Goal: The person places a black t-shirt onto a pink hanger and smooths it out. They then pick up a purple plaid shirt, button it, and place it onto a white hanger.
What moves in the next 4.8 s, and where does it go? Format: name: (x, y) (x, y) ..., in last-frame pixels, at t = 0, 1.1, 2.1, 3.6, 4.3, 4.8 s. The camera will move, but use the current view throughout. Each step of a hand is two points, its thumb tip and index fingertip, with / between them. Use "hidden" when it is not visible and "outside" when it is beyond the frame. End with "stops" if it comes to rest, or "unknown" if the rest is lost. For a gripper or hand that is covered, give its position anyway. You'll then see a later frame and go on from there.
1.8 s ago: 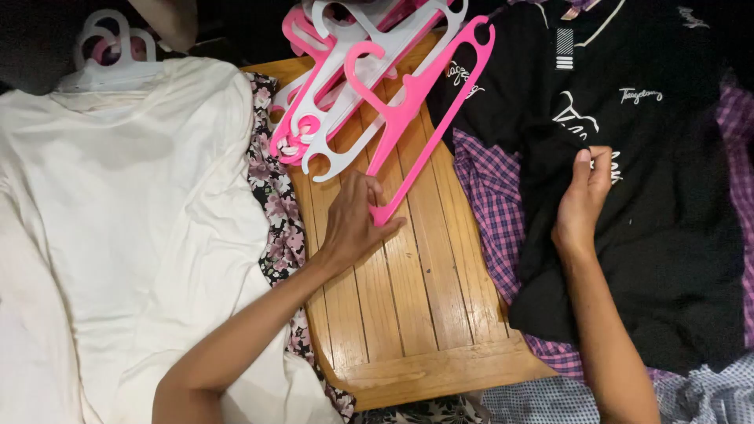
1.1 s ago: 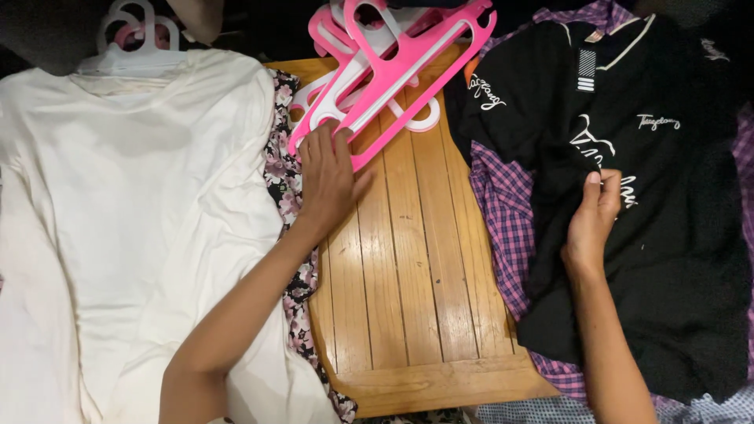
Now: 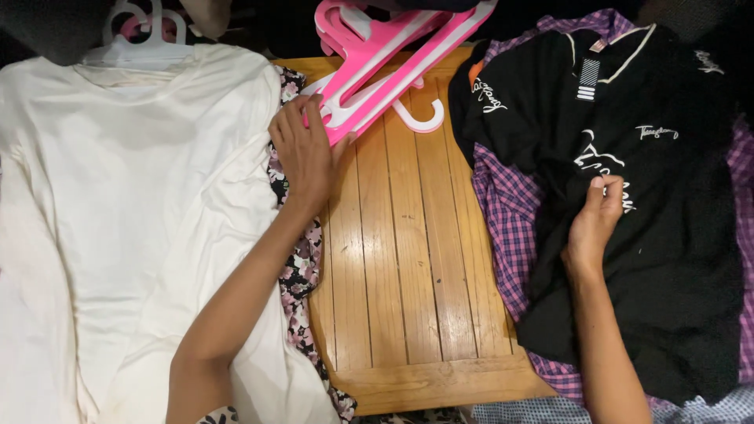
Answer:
black t-shirt with white lettering: (627, 206) (583, 245) (513, 257) (313, 227) (310, 226) (315, 223)
pink plastic hanger: (395, 65) (373, 91) stops
bunch of white and pink hangers: (379, 61) (363, 91) stops
left hand: (357, 125)/(317, 98) (410, 222)/(432, 219) (331, 282)/(348, 250) (398, 327)/(386, 278) (366, 300)/(379, 273) (361, 301)/(372, 284)
right hand: (601, 181)/(593, 190) (474, 273)/(447, 248) (509, 209)/(512, 188) (414, 330)/(403, 285) (413, 253)/(411, 254) (522, 178)/(519, 179)

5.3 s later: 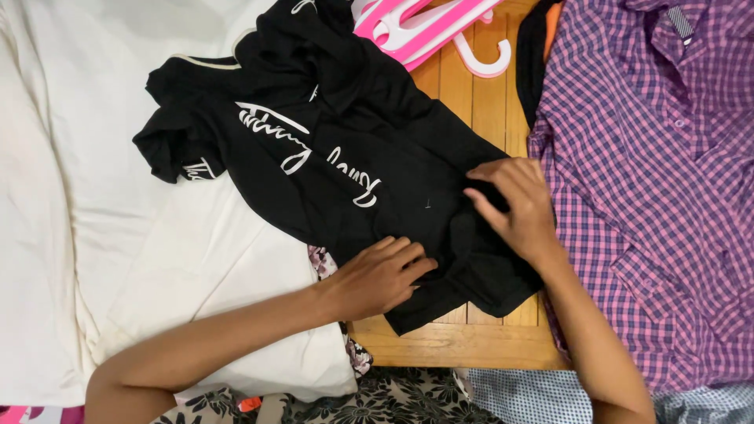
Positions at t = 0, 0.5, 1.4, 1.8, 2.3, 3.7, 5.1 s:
pink plastic hanger: (426, 21) (426, 21) (426, 21) (426, 21) (426, 21) (426, 21) outside
left hand: (415, 281)/(427, 268) (421, 280)/(430, 267) (423, 281)/(430, 265) (424, 278)/(433, 265) (392, 211)/(395, 213) (354, 199)/(368, 183) (366, 203)/(354, 193)
right hand: (466, 189)/(472, 183) (427, 208)/(433, 204) (428, 201)/(440, 206) (487, 157)/(488, 160) (477, 198)/(479, 157) (500, 171)/(512, 141) (460, 19)/(457, 6)

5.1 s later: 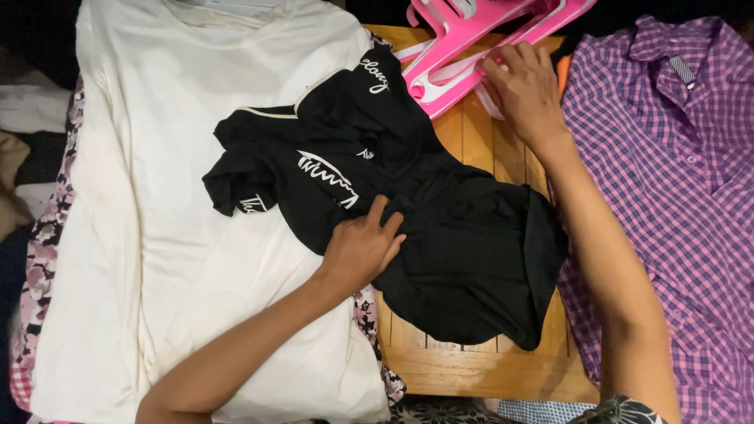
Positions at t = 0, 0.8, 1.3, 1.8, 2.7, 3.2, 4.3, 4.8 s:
black t-shirt with white lettering: (395, 200) (395, 200) (396, 201) (395, 199) (385, 201) (382, 199) (392, 205) (402, 226)
pink plastic hanger: (489, 41) (565, 148) (569, 179) (576, 177) (467, 280) (461, 269) (466, 276) (469, 274)
left hand: (401, 234)/(391, 225) (405, 235)/(398, 219) (405, 232)/(396, 220) (398, 232)/(401, 223) (399, 224)/(407, 174) (431, 288)/(469, 278) (428, 224)/(428, 225) (462, 278)/(469, 283)
right hand: (486, 74)/(483, 63) (535, 168)/(544, 163) (590, 189)/(600, 158) (602, 185)/(621, 168) (478, 262)/(478, 239) (475, 242)/(481, 193) (464, 250)/(471, 211) (468, 246)/(475, 205)

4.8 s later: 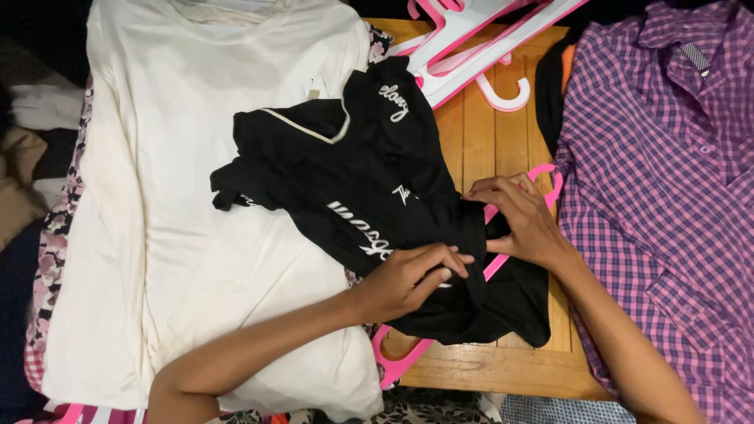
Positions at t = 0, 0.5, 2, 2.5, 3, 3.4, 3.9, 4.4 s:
black t-shirt with white lettering: (395, 218) (401, 222) (418, 243) (438, 239) (435, 242) (439, 247) (493, 225) (488, 224)
pink plastic hanger: (462, 266) (468, 266) (498, 257) (504, 253) (499, 257) (515, 246) (580, 208) (567, 220)
left hand: (452, 270)/(460, 275) (444, 264)/(473, 265) (523, 259)/(533, 262) (488, 170)/(485, 150) (513, 183)/(506, 190) (560, 258)/(548, 262) (441, 151)/(415, 116) (420, 129)/(418, 123)
right hand: (463, 239)/(470, 197) (469, 238)/(471, 200) (518, 241)/(534, 190) (529, 240)/(553, 182) (516, 245)/(538, 184) (541, 231)/(546, 196) (626, 196)/(643, 173) (612, 206)/(626, 175)

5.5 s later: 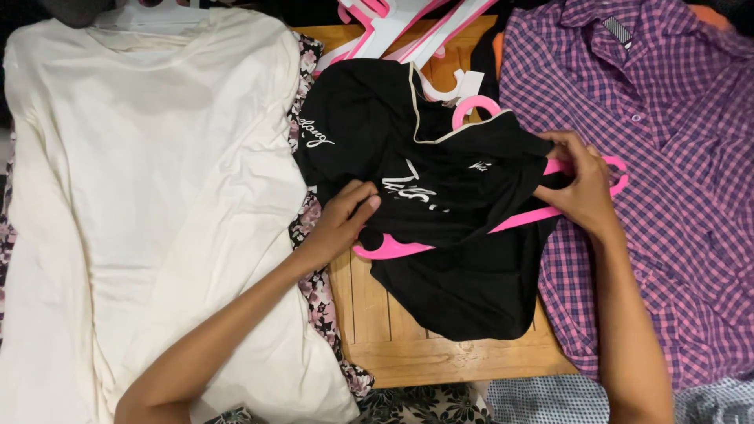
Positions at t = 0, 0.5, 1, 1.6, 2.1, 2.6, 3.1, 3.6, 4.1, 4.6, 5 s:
black t-shirt with white lettering: (430, 200) (423, 193) (422, 192) (426, 201) (426, 205) (426, 206) (426, 205) (429, 206) (432, 207) (433, 213) (432, 218)
pink plastic hanger: (492, 200) (491, 199) (493, 192) (494, 177) (490, 182) (491, 181) (493, 179) (494, 178) (493, 173) (488, 170) (479, 179)
left hand: (378, 198)/(374, 212) (352, 185)/(358, 206) (343, 209)/(364, 197) (386, 248)/(405, 254) (363, 184)/(347, 174) (357, 181)/(345, 188) (350, 175)/(343, 181) (357, 184)/(354, 192) (374, 203)/(368, 209) (393, 231)/(394, 228) (413, 207)/(407, 194)
right hand: (526, 179)/(541, 140) (519, 183)/(544, 136) (522, 177)/(550, 134) (524, 165)/(552, 135) (521, 170)/(547, 136) (520, 169)/(547, 138) (522, 167)/(548, 136) (524, 166)/(553, 135) (524, 165)/(554, 134) (518, 167)/(556, 131) (507, 175)/(542, 136)

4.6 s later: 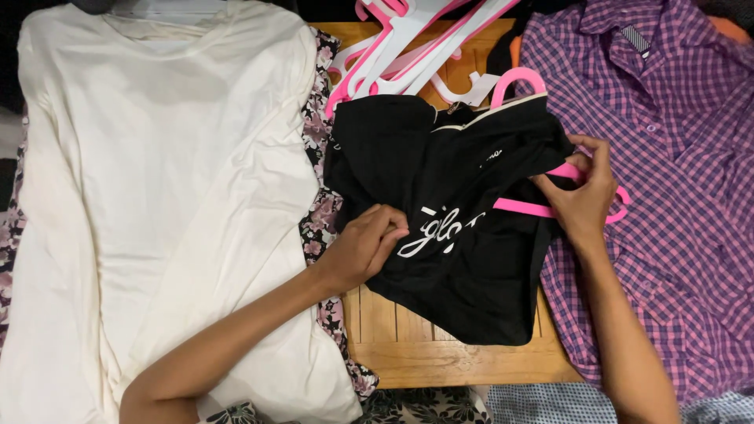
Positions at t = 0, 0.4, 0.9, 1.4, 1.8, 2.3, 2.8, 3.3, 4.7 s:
black t-shirt with white lettering: (445, 214) (444, 219) (447, 221) (445, 222) (453, 222) (452, 221) (456, 220) (456, 219) (447, 232)
pink plastic hanger: (501, 173) (491, 181) (494, 182) (496, 179) (505, 179) (505, 176) (505, 175) (504, 173) (482, 198)
left hand: (406, 231)/(407, 228) (428, 207)/(422, 194) (430, 157)/(426, 167) (489, 244)/(486, 245) (447, 210)/(462, 214) (345, 184)/(347, 179) (340, 182)/(337, 198) (338, 186)/(334, 156) (382, 217)/(368, 203)
right hand: (531, 171)/(572, 136) (520, 179)/(557, 140) (524, 178)/(559, 142) (527, 178)/(561, 140) (537, 173)/(575, 142) (541, 164)/(582, 143) (552, 170)/(583, 147) (554, 168)/(590, 150) (525, 190)/(548, 167)

